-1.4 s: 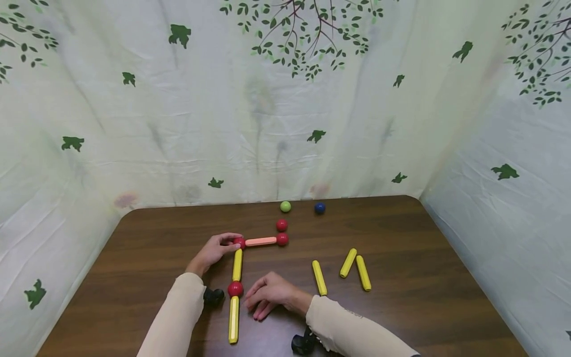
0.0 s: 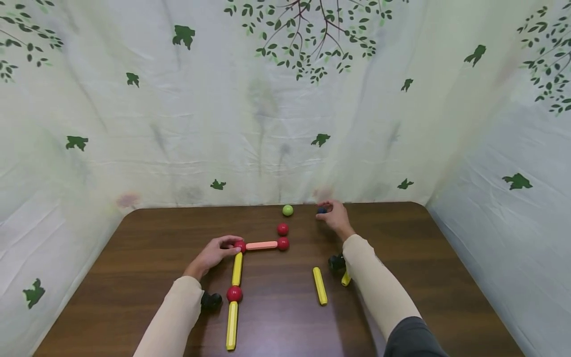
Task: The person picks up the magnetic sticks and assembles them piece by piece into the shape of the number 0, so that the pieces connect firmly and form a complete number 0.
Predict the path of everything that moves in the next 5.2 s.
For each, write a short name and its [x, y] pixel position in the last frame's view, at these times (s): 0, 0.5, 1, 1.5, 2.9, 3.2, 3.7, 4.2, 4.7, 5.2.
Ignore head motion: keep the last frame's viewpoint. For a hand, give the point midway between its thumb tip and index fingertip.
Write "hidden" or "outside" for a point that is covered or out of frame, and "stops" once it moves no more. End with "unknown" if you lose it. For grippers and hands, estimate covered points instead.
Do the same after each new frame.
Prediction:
blue magnetic ball: [322, 211] [322, 212] [323, 211] [325, 213] [324, 213] [323, 214] [288, 235] [246, 298] [225, 351] outside
left hand: [234, 244] [234, 245] [233, 244] [226, 246] [231, 293] stops
right hand: [309, 211] [313, 212] [314, 212] [316, 213] [316, 213] [313, 214] [278, 236] [234, 299] [213, 354] outside

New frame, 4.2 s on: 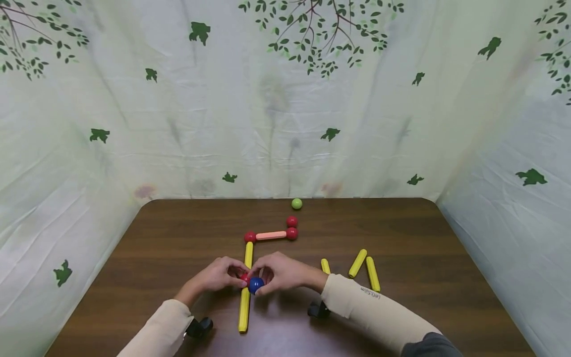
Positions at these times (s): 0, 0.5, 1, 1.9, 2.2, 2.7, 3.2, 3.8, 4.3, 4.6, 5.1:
blue magnetic ball: [256, 286] [236, 334] [238, 344] stops
right hand: [245, 286] [225, 336] [227, 348] [229, 346] [230, 338] [268, 292] [304, 267] [314, 269] stops

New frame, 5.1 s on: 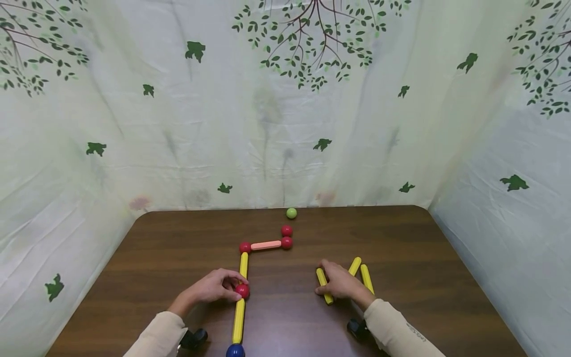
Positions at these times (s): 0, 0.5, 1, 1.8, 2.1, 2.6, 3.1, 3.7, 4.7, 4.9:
yellow magnetic stick: [324, 286] [325, 285] [315, 296] [272, 343] [268, 353] [266, 352] stops
right hand: [308, 280] [308, 279] [297, 291] [262, 347] [257, 356] [254, 355] [255, 352] [254, 352] [284, 215] [284, 213]

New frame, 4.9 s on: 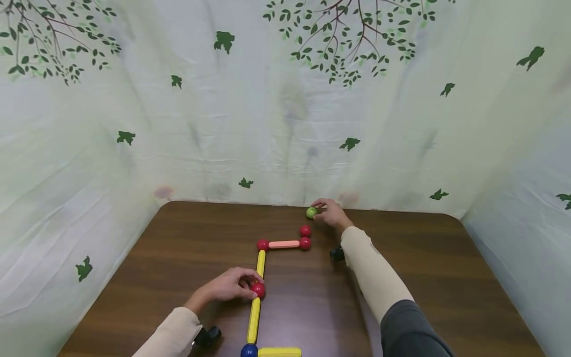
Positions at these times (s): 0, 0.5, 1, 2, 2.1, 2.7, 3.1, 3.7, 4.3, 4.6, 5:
green magnetic ball: [311, 212] [311, 213] [313, 215] [314, 215] [314, 214] [328, 224] [326, 282] [311, 348] [311, 352] stops
left hand: [252, 290] [253, 290] [244, 294] outside outside [247, 356] [247, 354] stops
right hand: [305, 213] [303, 214] [305, 217] [306, 216] [306, 216] [317, 225] [317, 282] [302, 350] [301, 354] [308, 331] [359, 270]

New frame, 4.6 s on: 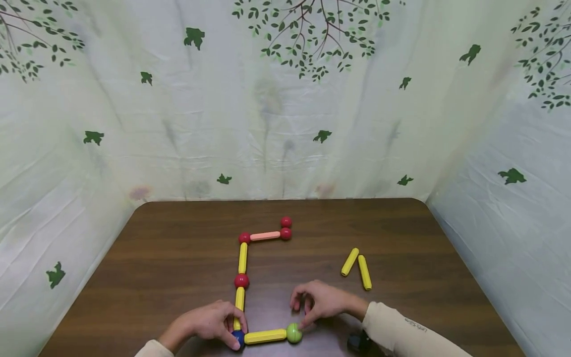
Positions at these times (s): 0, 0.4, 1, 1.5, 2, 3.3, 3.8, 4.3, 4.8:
yellow magnetic stick: [350, 262] [350, 262] [349, 260] [351, 251] [313, 269] [293, 301] stops
right hand: [289, 313] [335, 253] [340, 250] [339, 241] [300, 258] [279, 289] stops

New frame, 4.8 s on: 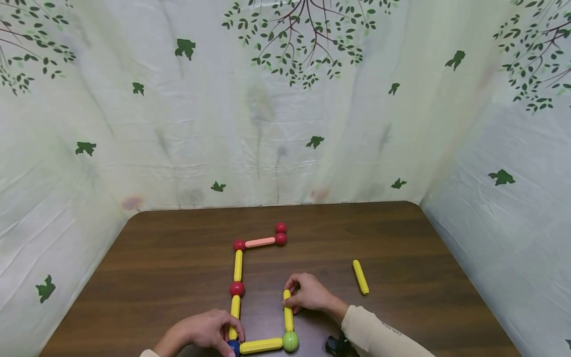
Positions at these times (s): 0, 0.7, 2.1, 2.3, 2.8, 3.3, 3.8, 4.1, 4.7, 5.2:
red magnetic ball: [281, 228] [281, 228] [283, 227] [283, 227] [282, 227] [283, 226] [288, 228] [294, 231] [292, 258] [289, 272]
left hand: [229, 346] [228, 346] [227, 334] [247, 331] [282, 345] stops
right hand: [276, 299] [279, 248] [272, 227] [272, 227] [272, 228] [272, 228] [277, 227] [283, 228] [280, 257] [277, 271]

